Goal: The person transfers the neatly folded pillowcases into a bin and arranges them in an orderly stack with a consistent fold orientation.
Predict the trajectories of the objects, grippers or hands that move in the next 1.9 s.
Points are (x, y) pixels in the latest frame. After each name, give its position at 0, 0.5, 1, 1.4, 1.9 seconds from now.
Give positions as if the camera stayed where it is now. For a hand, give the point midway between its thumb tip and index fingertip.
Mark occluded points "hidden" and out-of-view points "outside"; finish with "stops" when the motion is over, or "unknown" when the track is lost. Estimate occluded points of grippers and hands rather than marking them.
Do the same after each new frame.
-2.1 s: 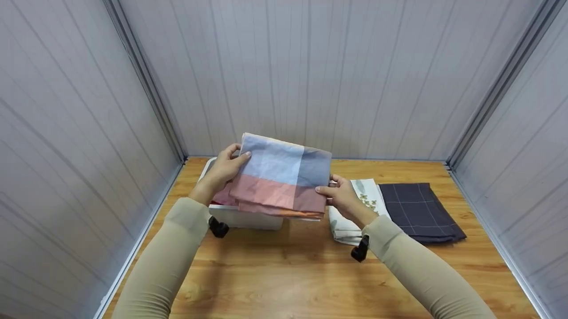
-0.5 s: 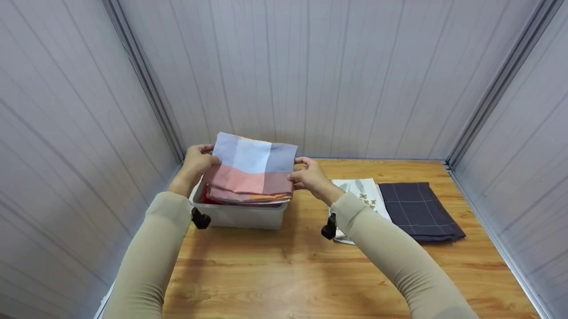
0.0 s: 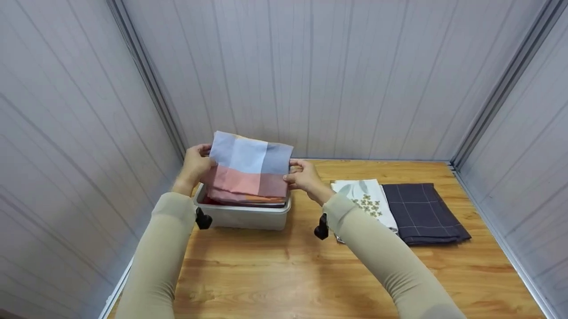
pink and blue plaid pillowcase: (248, 169) (247, 176) (246, 181) stops
left hand: (211, 152) (210, 162) (210, 171) (207, 169) (213, 168)
right hand: (281, 170) (279, 179) (278, 185) (285, 182) (294, 178)

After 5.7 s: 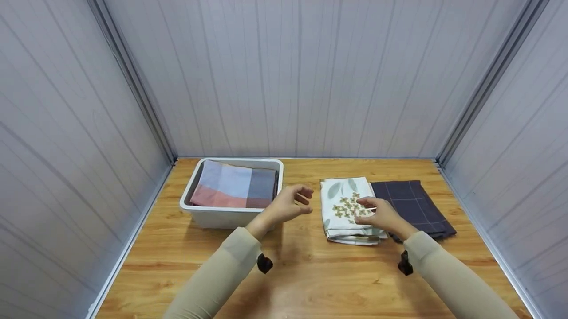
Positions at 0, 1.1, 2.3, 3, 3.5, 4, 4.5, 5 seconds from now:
white floral pillowcase: (351, 210) (351, 210) (347, 214) (342, 216) (338, 219) (333, 228) (329, 238) (325, 243)
left hand: (311, 200) (312, 220) (322, 221) (316, 215) (311, 214) (310, 215) (309, 220) (304, 224)
right hand: (352, 209) (353, 226) (349, 235) (339, 239) (342, 226) (342, 215) (340, 208) (333, 202)

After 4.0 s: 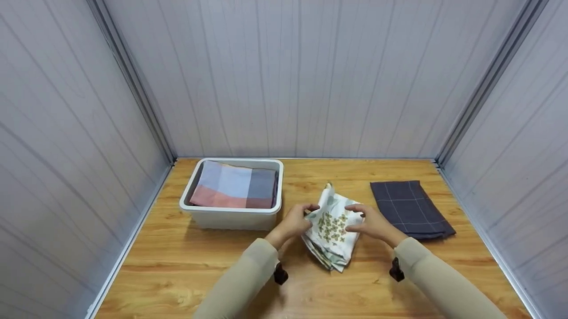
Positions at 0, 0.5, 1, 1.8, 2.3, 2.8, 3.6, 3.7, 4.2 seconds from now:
white floral pillowcase: (333, 228) (329, 238) (325, 243) (321, 246) (326, 244) (335, 235) (350, 220) (352, 218) (356, 205)
left hand: (310, 215) (309, 220) (304, 224) (299, 224) (299, 222) (302, 219) (305, 216) (306, 215) (314, 208)
right hand: (342, 216) (340, 208) (333, 203) (334, 209) (344, 207) (354, 199) (367, 188) (369, 186) (378, 174)

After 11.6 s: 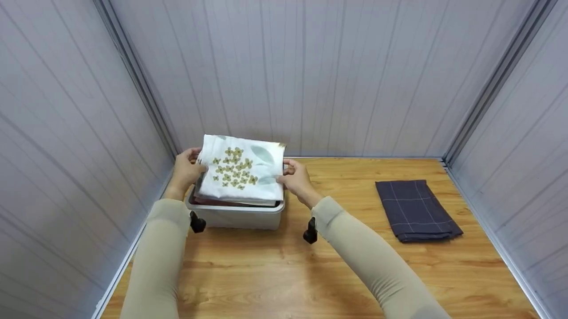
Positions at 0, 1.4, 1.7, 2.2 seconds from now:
white floral pillowcase: (241, 170) (243, 183) stops
left hand: (202, 157) (203, 167) (209, 164) (224, 167)
right hand: (274, 169) (287, 177) (295, 174) (314, 174)

